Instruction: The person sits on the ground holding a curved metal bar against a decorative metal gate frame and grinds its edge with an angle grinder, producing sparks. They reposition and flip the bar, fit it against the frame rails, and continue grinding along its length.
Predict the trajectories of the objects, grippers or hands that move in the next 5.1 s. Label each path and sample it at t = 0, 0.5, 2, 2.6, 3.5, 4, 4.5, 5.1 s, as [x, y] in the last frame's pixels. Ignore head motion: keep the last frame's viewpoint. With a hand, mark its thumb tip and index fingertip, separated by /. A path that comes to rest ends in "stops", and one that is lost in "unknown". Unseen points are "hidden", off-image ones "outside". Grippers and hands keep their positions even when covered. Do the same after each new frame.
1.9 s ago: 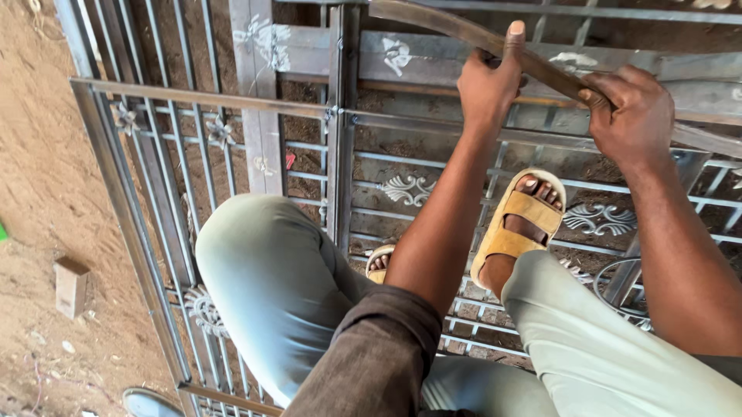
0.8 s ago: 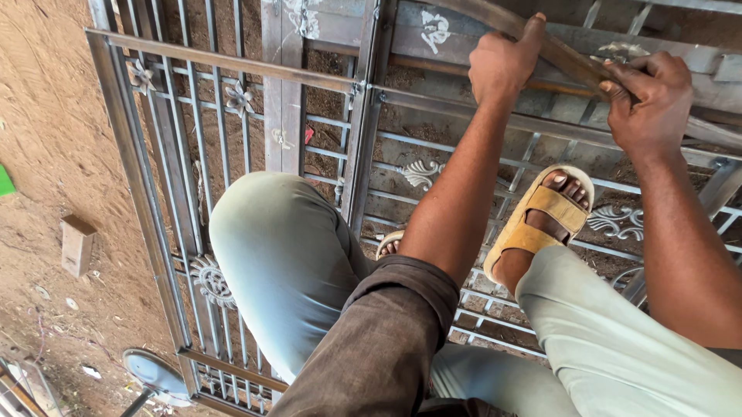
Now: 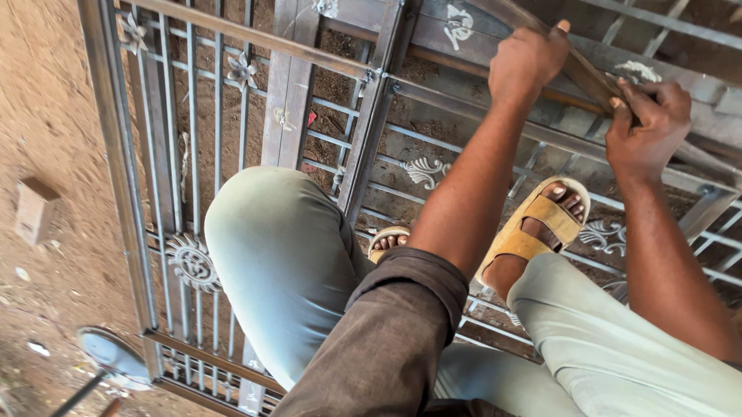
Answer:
curved metal bar: [582, 73] [585, 66] [601, 65] [601, 75] [583, 81] [547, 77] [545, 70] [578, 85]
left hand: [566, 21]/[530, 46] [577, 31]/[556, 43] [580, 18]/[557, 50] [579, 30]/[562, 51] [562, 23]/[518, 53] [521, 13]/[501, 40] [509, 8]/[508, 42] [547, 23]/[507, 48]
right hand: [625, 115]/[622, 91] [633, 117]/[631, 95] [666, 113]/[669, 110] [649, 112]/[658, 112] [622, 110]/[627, 110] [618, 91]/[625, 67] [626, 89]/[617, 74] [614, 104]/[621, 92]

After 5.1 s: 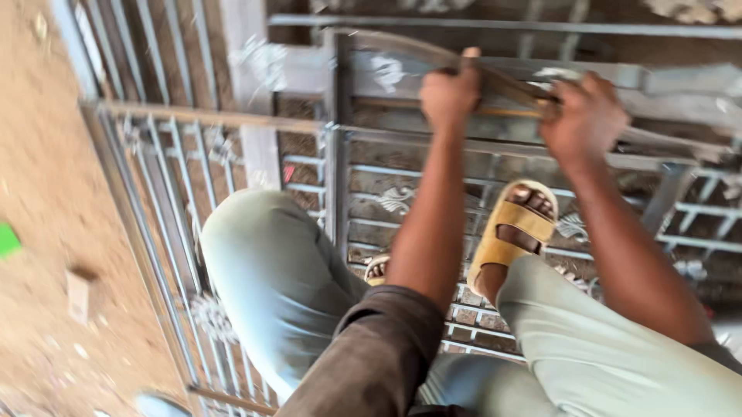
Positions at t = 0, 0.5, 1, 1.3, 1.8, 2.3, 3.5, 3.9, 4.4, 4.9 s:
curved metal bar: [522, 91] [564, 69] [470, 82] [426, 87] [412, 97] [411, 95] [411, 95] [411, 95] [409, 99] [406, 101]
red angle grinder with green disc: outside outside outside outside outside outside outside outside [699, 141] [689, 128]
left hand: [475, 46]/[451, 72] [529, 38]/[519, 45] unknown
right hand: [554, 104]/[556, 93] [610, 98]/[618, 100] [667, 163]/[676, 150] outside outside outside [731, 153]/[741, 136] [706, 147]/[733, 115] [666, 152]/[678, 128] [664, 145]/[674, 122]

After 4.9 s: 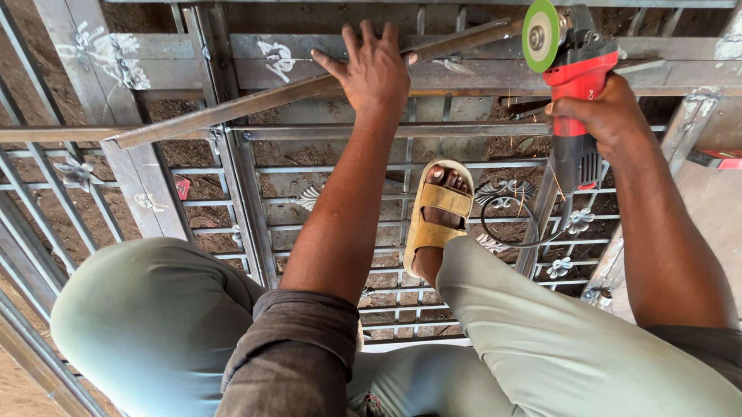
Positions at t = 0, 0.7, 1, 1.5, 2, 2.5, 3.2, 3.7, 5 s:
red angle grinder with green disc: [576, 96] [576, 89] [583, 72] [575, 90] [577, 87] [574, 85] [573, 75] [572, 90] [574, 87]
left hand: [403, 62]/[386, 30] [407, 60]/[386, 28] [407, 60]/[387, 30] [394, 59]/[390, 26] [389, 58]/[389, 24] [396, 54]/[390, 22] [394, 54]/[390, 21] [403, 53]/[389, 22] [406, 57]/[391, 29]
right hand: [553, 110]/[558, 88] [551, 96]/[557, 75] [562, 82]/[568, 58] [556, 107]/[562, 82] [556, 99]/[562, 77] [556, 93]/[558, 74] [552, 78]/[557, 58] [554, 96]/[558, 72] [556, 98]/[560, 75]

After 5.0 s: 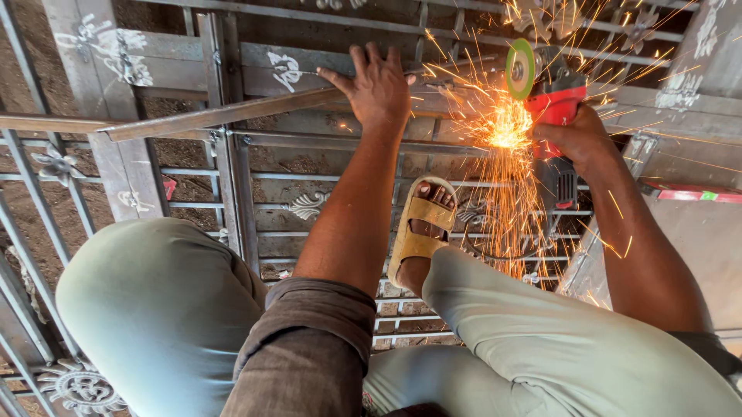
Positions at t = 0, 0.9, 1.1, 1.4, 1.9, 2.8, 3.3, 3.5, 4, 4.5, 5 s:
red angle grinder with green disc: [554, 120] [553, 103] [554, 99] [558, 108] [558, 117] [559, 114] [559, 106] [558, 100] [558, 105] [567, 130] [585, 182]
left hand: [401, 81]/[388, 54] [391, 74]/[389, 51] [391, 73]/[388, 42] [392, 72]/[388, 49] [393, 73]/[389, 50] [391, 73]/[389, 51] [388, 72]/[390, 48] [390, 70]/[390, 51] [391, 71]/[390, 49] [405, 75]/[389, 47] [535, 242]/[507, 216]
right hand: [531, 129]/[534, 109] [528, 109]/[532, 90] [529, 107]/[533, 87] [535, 114]/[537, 101] [538, 128]/[540, 113] [535, 127]/[540, 108] [538, 117]/[539, 101] [538, 113]/[543, 94] [538, 114]/[540, 100] [555, 138]/[555, 113] [580, 185]/[571, 168]

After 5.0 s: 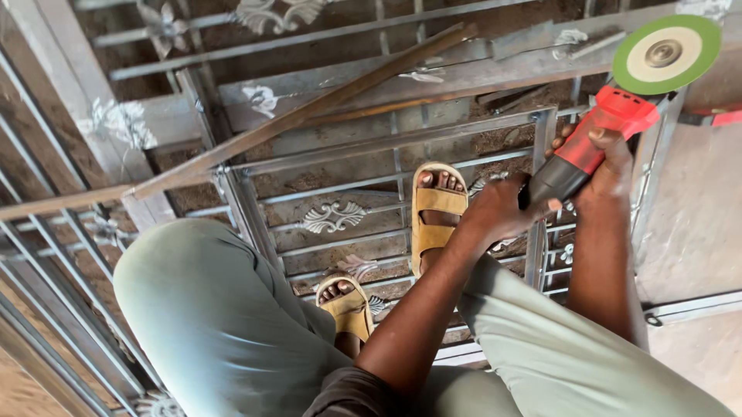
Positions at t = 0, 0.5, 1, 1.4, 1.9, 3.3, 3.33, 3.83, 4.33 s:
curved metal bar: [301, 112] [303, 104] [295, 81] [290, 80] [291, 79] [299, 87] stops
red angle grinder with green disc: [603, 130] [587, 153] [542, 113] [503, 81] [490, 62] [539, 84] [543, 86] [610, 161] [632, 193]
left hand: [558, 208]/[526, 186] [349, 65]/[337, 60] [341, 39]/[327, 46] [351, 64]/[344, 42] [360, 69]/[348, 39] [472, 143]/[453, 106] [490, 157]/[469, 125] [561, 221]/[528, 204] [569, 254]/[561, 210]
right hand: [595, 135]/[584, 118] [578, 158]/[576, 136] [522, 120]/[522, 99] [485, 77]/[485, 71] [467, 53]/[466, 49] [533, 76]/[528, 63] [541, 79]/[534, 66] [608, 159]/[600, 145] [603, 193]/[621, 182]

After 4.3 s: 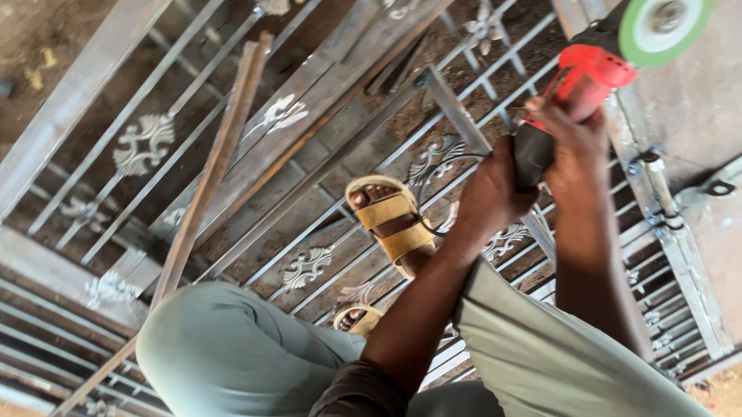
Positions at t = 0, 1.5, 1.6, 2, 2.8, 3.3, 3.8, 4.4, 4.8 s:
curved metal bar: [216, 168] [99, 243] [121, 179] [276, 126] [295, 110] [295, 111] [291, 114] [284, 109] [287, 101]
left hand: [540, 192]/[513, 148] outside outside [196, 125]/[227, 117] [262, 108]/[279, 127] [248, 117]/[268, 130] [235, 128]/[254, 137] [233, 125]/[250, 131] [235, 124]/[253, 128]

